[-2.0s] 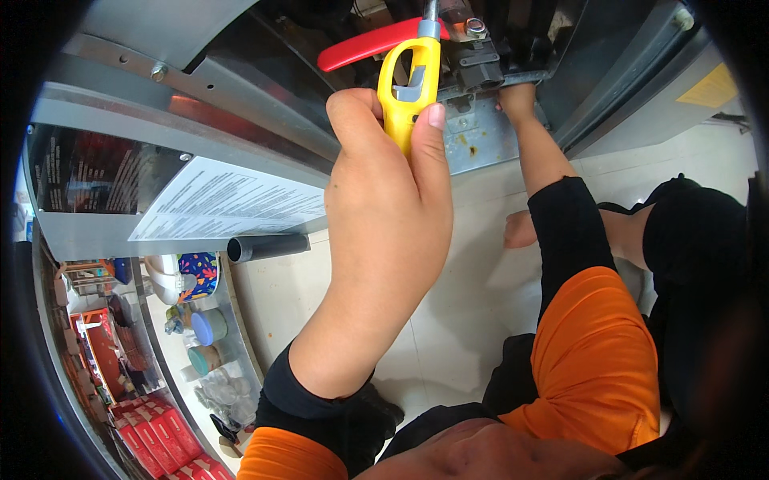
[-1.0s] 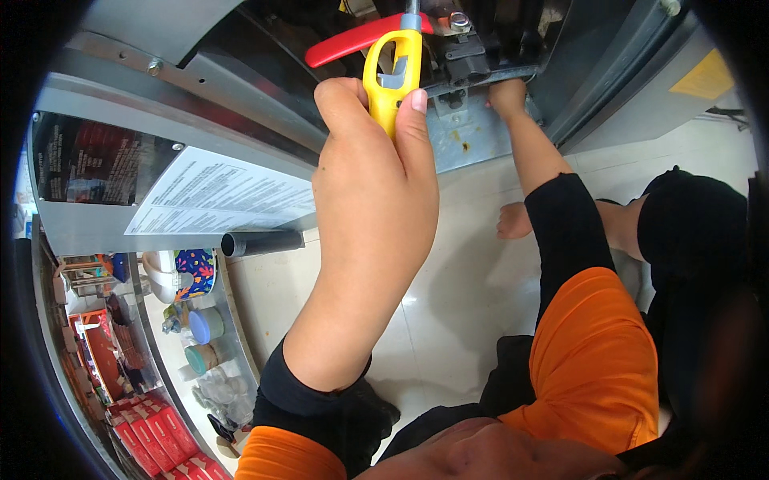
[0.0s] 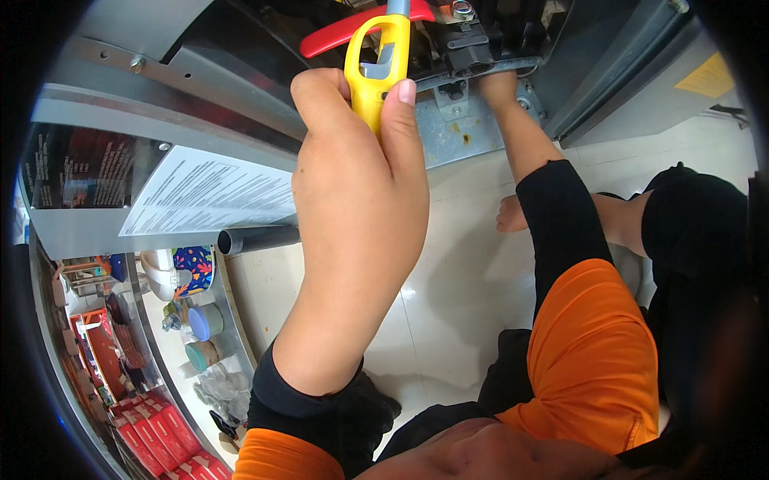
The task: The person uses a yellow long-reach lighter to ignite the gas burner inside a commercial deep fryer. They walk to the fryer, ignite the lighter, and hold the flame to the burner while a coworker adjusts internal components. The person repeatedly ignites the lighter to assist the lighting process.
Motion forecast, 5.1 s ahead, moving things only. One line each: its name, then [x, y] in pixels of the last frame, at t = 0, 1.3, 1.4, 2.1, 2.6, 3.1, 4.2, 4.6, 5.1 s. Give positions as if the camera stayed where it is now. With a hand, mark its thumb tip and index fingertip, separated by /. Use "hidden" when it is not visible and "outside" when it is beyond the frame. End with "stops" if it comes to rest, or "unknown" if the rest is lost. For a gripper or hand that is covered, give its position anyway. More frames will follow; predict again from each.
yellow long-reach lighter: [379, 58] [376, 58] [377, 58] [384, 54] [389, 46] [394, 53] [395, 49] [372, 56] [383, 50]
right hand: [475, 63]/[481, 44] [487, 52]/[488, 50] [487, 50]/[488, 48] [495, 54]/[493, 54] [494, 54]/[492, 49] [485, 54]/[484, 50] [481, 54]/[478, 49] [493, 53]/[492, 50] [485, 53]/[482, 49]

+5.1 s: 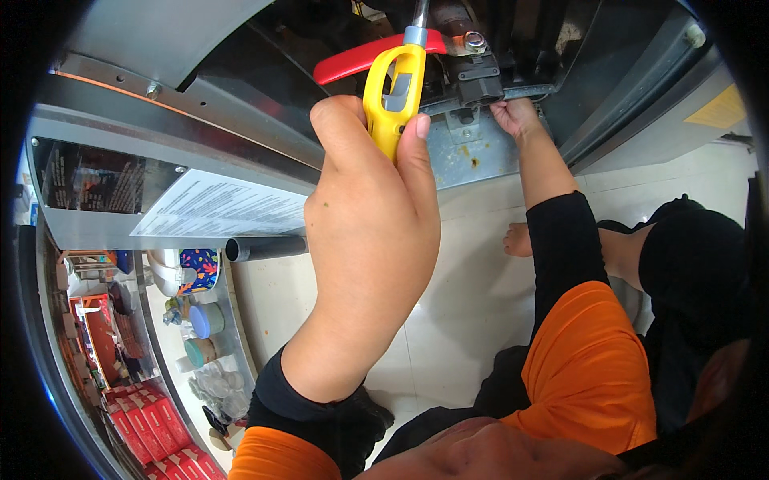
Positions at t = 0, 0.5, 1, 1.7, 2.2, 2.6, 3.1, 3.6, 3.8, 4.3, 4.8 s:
yellow long-reach lighter: [396, 84] [395, 89] [390, 97] [405, 99] [401, 74] [402, 76] [404, 78] [420, 101] [402, 103] [390, 126] [398, 123]
left hand: [419, 128]/[368, 120] [414, 130]/[362, 126] [416, 145]/[358, 136] [420, 144]/[367, 137] [430, 111]/[377, 109] [429, 114]/[376, 118] [434, 113]/[377, 115] [449, 140]/[395, 142] [430, 146]/[373, 148] [414, 163]/[367, 165] [421, 169]/[369, 165]
right hand: [501, 76]/[498, 71] [500, 76]/[495, 72] [510, 78]/[509, 78] [493, 94]/[489, 92] [494, 89]/[494, 73] [495, 84]/[495, 68] [502, 91]/[503, 73] [502, 90]/[503, 71] [489, 94]/[493, 69] [492, 83]/[500, 67] [490, 77]/[490, 75]

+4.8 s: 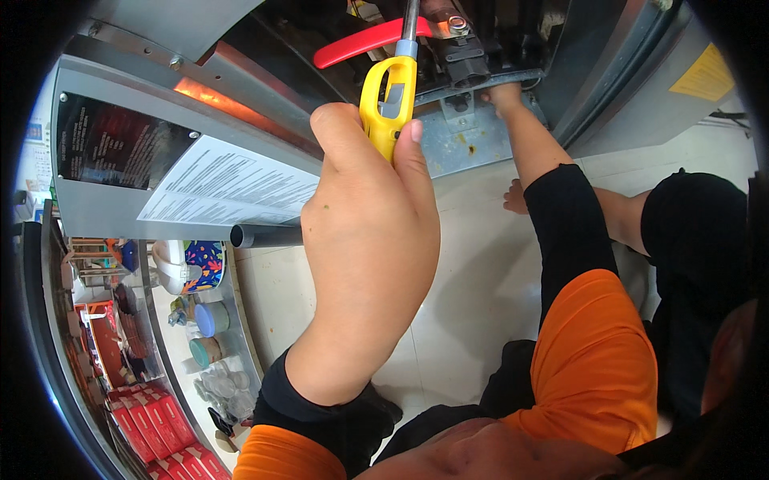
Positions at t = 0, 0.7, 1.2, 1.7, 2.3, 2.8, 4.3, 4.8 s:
yellow long-reach lighter: [390, 91] [401, 71] [383, 16] [377, 34] [407, 278] [329, 392] [220, 421] [186, 439]
left hand: [413, 131]/[366, 129] [413, 121]/[369, 123] [417, 130]/[372, 127] [414, 124]/[369, 121] [409, 311]/[387, 299] [324, 405]/[309, 387] [260, 385]/[274, 368] [244, 378]/[253, 367]
right hand: [484, 69]/[484, 67] [503, 63]/[504, 63] [496, 66]/[495, 63] [493, 68]/[491, 66] [493, 75]/[484, 74] [497, 109]/[482, 105] [295, 388]/[274, 360] [246, 386]/[232, 364]

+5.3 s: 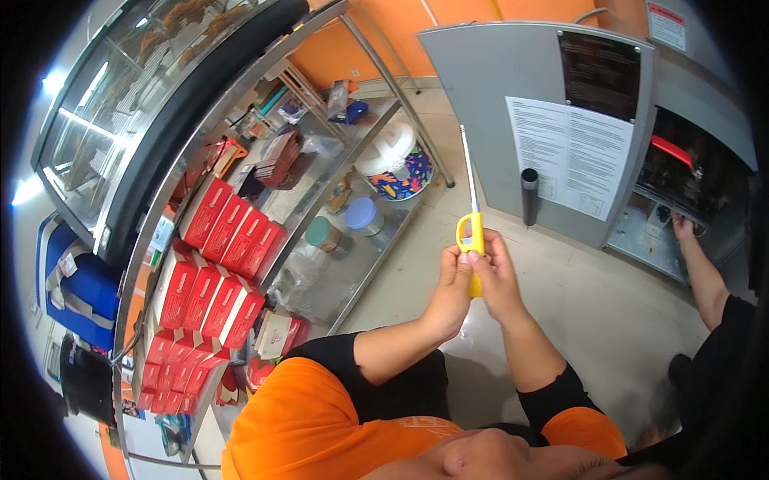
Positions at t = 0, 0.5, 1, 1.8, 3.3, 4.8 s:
yellow long-reach lighter: [472, 228] [490, 235] [493, 233] [368, 243] [419, 308] [419, 308]
left hand: [465, 253]/[472, 249] [480, 262]/[475, 259] [473, 248]/[490, 260] [373, 252]/[369, 260] [547, 324]/[515, 289] [547, 328]/[513, 292]
right hand: [473, 253]/[470, 239] [483, 250]/[477, 243] [493, 243]/[472, 250] [474, 277]/[471, 277] [682, 211]/[683, 211] [695, 207]/[695, 205]

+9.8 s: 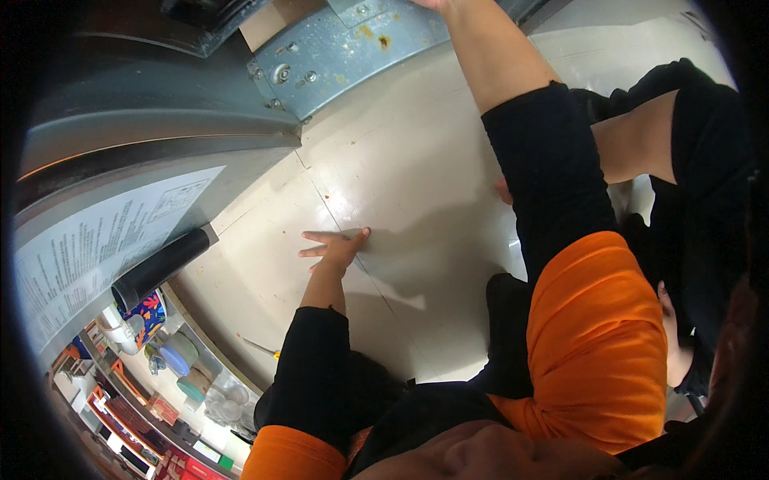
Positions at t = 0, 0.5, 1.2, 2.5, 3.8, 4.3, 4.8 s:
yellow long-reach lighter: [275, 354] [275, 354] [275, 354] [289, 373] hidden hidden hidden
left hand: [366, 229]/[302, 236] [365, 229]/[301, 236] [372, 224]/[308, 230] [305, 338]/[304, 346] unknown

